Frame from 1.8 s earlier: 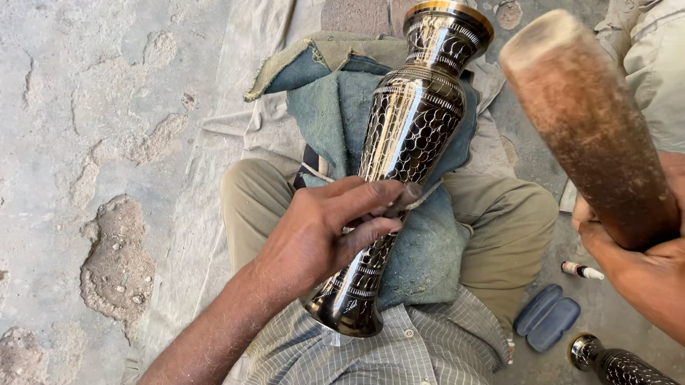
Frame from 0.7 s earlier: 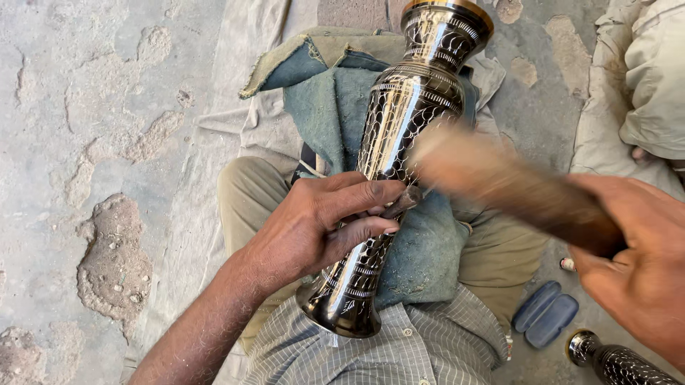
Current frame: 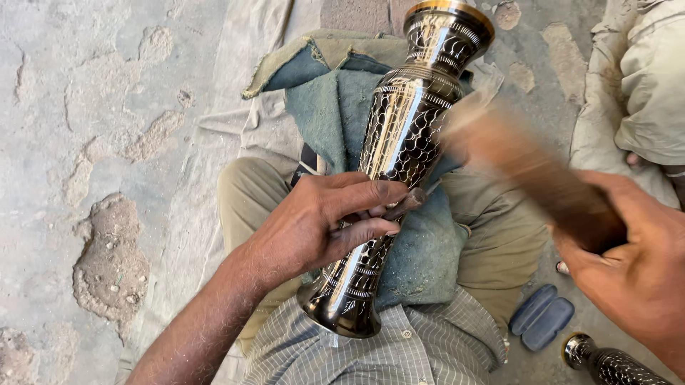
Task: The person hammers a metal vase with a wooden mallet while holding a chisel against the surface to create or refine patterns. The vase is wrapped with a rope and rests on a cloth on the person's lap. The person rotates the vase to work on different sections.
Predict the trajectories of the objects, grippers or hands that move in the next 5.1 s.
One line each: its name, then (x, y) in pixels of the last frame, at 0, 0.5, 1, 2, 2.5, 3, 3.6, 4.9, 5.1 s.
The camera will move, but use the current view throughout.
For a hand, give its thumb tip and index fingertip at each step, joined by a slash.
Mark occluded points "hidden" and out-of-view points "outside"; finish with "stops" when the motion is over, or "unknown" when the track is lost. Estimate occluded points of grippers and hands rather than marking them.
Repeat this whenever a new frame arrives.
wooden mallet: (535, 176) (648, 159) (567, 158) (609, 148) (634, 208) (642, 161) (504, 207) (622, 161) (628, 215)
small metal chisel: (405, 204) (407, 203) (387, 179) (401, 192) (395, 179) (400, 191) (404, 209) (412, 201) (412, 198)
left hand: (397, 235)/(413, 193) (396, 228)/(414, 190) (387, 217)/(388, 176) (391, 221)/(409, 179) (394, 213)/(397, 176) (398, 225)/(401, 180) (403, 235)/(410, 198) (400, 230)/(416, 187) (402, 225)/(418, 183)
right hand: (561, 232)/(570, 185) (568, 224)/(582, 216) (570, 224)/(582, 188) (557, 217)/(567, 189) (575, 223)/(578, 230) (571, 228)/(579, 208) (566, 241)/(562, 208) (565, 231)/(578, 210) (563, 216)/(577, 211)

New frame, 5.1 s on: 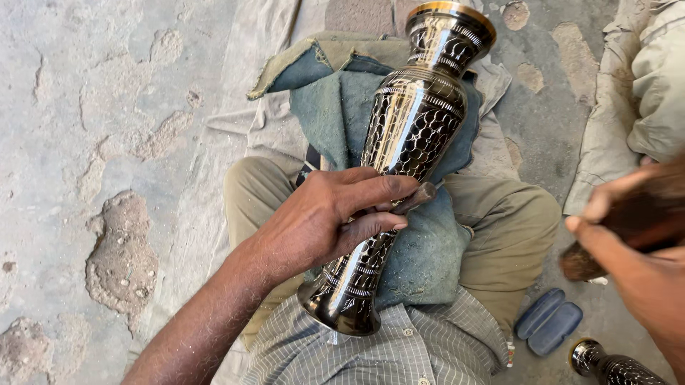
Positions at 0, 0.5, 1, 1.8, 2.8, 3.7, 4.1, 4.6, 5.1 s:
wooden mallet: (638, 219) (587, 153) (548, 169) (638, 225) (582, 176) (518, 217) (639, 182) (633, 155) (510, 214)
small metal chisel: (413, 200) (412, 199) (406, 199) (411, 201) (415, 230) (416, 224) (410, 221) (405, 221) (400, 224)
left hand: (403, 227)/(420, 185) (402, 228)/(415, 188) (400, 227)/(407, 184) (398, 230)/(409, 191) (399, 253)/(416, 222) (408, 247)/(422, 214) (403, 247)/(415, 210) (401, 246)/(409, 207) (398, 248)/(409, 207)
right hand: (571, 219)/(585, 214) (578, 235)/(577, 207) (560, 233)/(555, 198) (590, 211)/(635, 183) (579, 243)/(591, 215) (565, 253)/(565, 215) (566, 239)/(587, 208) (564, 238)/(573, 217) (554, 244)/(557, 217)

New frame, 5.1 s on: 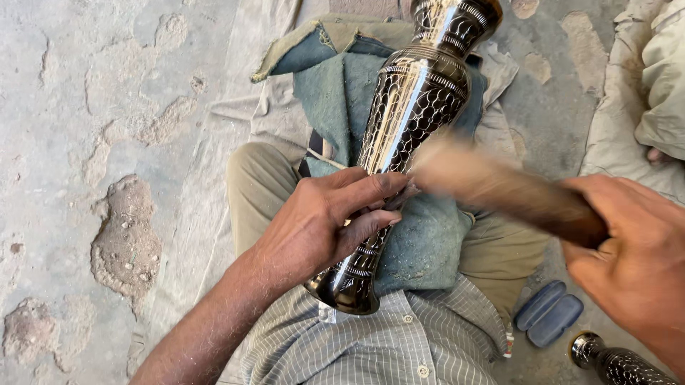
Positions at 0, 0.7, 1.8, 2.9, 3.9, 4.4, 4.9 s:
engraved black metal vase: (401, 148) (399, 147) (386, 153) (393, 150) stops
wooden mallet: (512, 195) (504, 183) hidden (515, 120) (489, 166) (514, 218) (513, 214)
small metal chisel: (400, 198) (399, 204) (299, 199) (409, 186) (418, 189) (421, 193) (415, 185)
left hand: (397, 222)/(409, 181) (387, 228)/(399, 197) (318, 219)/(309, 190) (404, 212)/(412, 172) (408, 212)/(423, 174) (408, 215)/(428, 177) (404, 213)/(415, 170)
right hand: (555, 224)/(559, 196) (559, 242)/(558, 217) (461, 257)/(480, 223) (495, 224)/(519, 187) (502, 241)/(526, 208) (523, 282)/(544, 263) (530, 274)/(555, 251)

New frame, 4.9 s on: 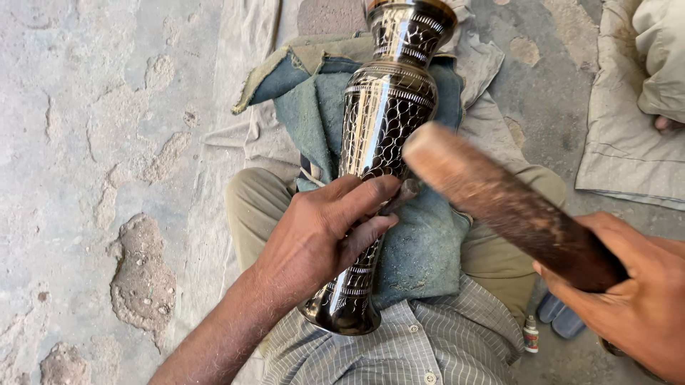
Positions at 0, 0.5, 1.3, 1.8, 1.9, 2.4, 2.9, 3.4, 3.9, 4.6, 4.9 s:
wooden mallet: (514, 207) (503, 225) (594, 175) (556, 161) (516, 207) (562, 155) (592, 132) (629, 217) (635, 221) (517, 204) (640, 189)
small metal chisel: (399, 198) (393, 206) (369, 221) (371, 223) (371, 226) (372, 221) (370, 223) (371, 223) (370, 222) (371, 229) (371, 200)
left hand: (392, 227)/(397, 183) (393, 229)/(394, 195) (371, 255)/(373, 211) (366, 248)/(377, 210) (368, 251)/(379, 208) (368, 249)/(378, 209) (365, 250)/(378, 210) (365, 251)/(377, 211) (368, 252)/(376, 215) (368, 256)/(376, 226) (374, 237)/(372, 188)
right hand: (538, 267)/(561, 241) (544, 277)/(556, 251) (516, 280)/(526, 241) (571, 236)/(580, 208) (571, 238)/(568, 207) (548, 219)/(549, 196) (562, 226)/(567, 203) (568, 223)/(575, 204) (568, 233)/(592, 206) (562, 244)/(569, 211) (558, 239)/(577, 230)

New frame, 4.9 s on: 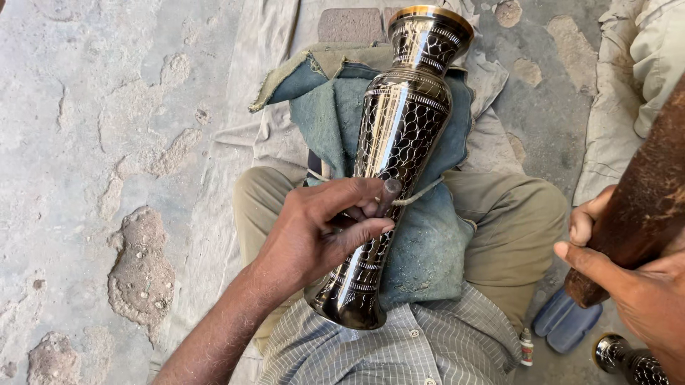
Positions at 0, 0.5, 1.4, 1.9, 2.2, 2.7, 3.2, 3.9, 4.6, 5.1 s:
wooden mallet: (640, 203) (534, 165) (584, 125) (496, 197) (554, 132) (504, 182) (498, 192) (479, 188) (490, 189) (519, 196)
small metal chisel: (386, 198) (402, 199) (405, 198) (401, 201) (403, 195) (400, 200) (405, 200) (391, 202) stops
left hand: (387, 233)/(388, 187) (399, 225)/(402, 188) (399, 224)/(403, 187) (400, 223)/(402, 186) (396, 224)/(400, 185) (398, 225)/(400, 186) (398, 228)/(403, 188) (396, 228)/(392, 192) (391, 230)/(396, 188) (390, 230)/(400, 195)
right hand: (560, 249)/(579, 240) (578, 219)/(589, 186) (568, 228)/(561, 192) (562, 228)/(553, 190) (554, 217)/(558, 174) (543, 215)/(535, 177) (562, 231)/(558, 197) (545, 219)/(541, 190) (543, 223)/(540, 185) (561, 232)/(572, 193)

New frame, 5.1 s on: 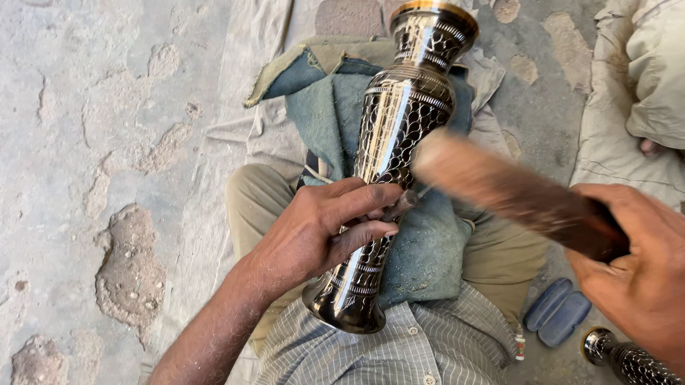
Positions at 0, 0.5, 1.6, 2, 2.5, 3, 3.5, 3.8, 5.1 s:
wooden mallet: (520, 197) (546, 149) (494, 198) (497, 194) (539, 149) (509, 173) (534, 149) (502, 167) (484, 174)
small metal chisel: (399, 205) (381, 188) (388, 206) (393, 201) (394, 195) (394, 197) (393, 193) (389, 198) (382, 198)
left hand: (394, 233)/(404, 197) (386, 227)/(384, 191) (391, 232)/(396, 194) (392, 228)/(401, 192) (391, 226)/(398, 184) (388, 226)/(398, 187) (389, 227)/(396, 182) (388, 231)/(396, 189) (381, 232)/(384, 187)
right hand: (561, 233)/(573, 195) (564, 228)/(573, 189) (561, 223)/(561, 190) (563, 226)/(556, 188) (556, 212)/(566, 190) (552, 220)/(547, 188) (567, 214)/(559, 187) (550, 208)/(544, 172) (559, 207)/(552, 166)

